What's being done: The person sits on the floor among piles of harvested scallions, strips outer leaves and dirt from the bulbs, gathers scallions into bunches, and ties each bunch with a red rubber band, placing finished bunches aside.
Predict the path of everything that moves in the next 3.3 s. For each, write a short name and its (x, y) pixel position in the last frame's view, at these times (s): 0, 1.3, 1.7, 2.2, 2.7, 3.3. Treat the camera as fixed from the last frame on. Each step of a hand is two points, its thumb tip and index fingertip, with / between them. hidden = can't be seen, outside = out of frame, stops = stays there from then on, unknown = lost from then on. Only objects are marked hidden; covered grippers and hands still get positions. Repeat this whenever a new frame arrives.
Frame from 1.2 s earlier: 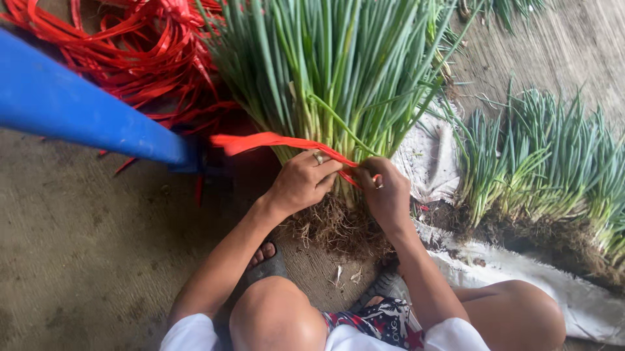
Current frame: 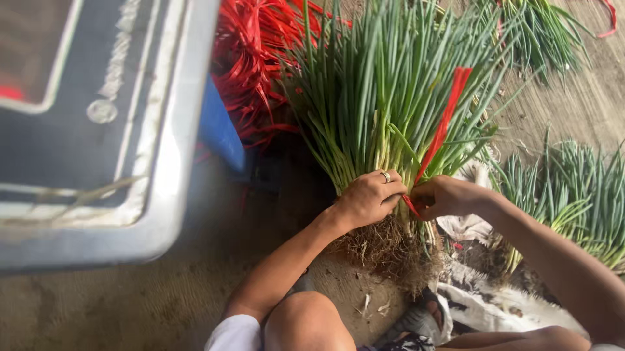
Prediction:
red plastic tie strip: hidden hidden (436, 190) (288, 132) (507, 134) (418, 82)
left hand: (398, 197)/(403, 190) (275, 143)/(272, 146) (278, 115)/(283, 117) (269, 123)/(267, 118) (315, 119)/(312, 114) (360, 96)/(360, 99)
right hand: (418, 216)/(417, 210) (419, 195)/(418, 190) (433, 169)/(431, 171) (454, 126)/(448, 129) (571, 142)/(553, 134) (421, 87)/(417, 82)

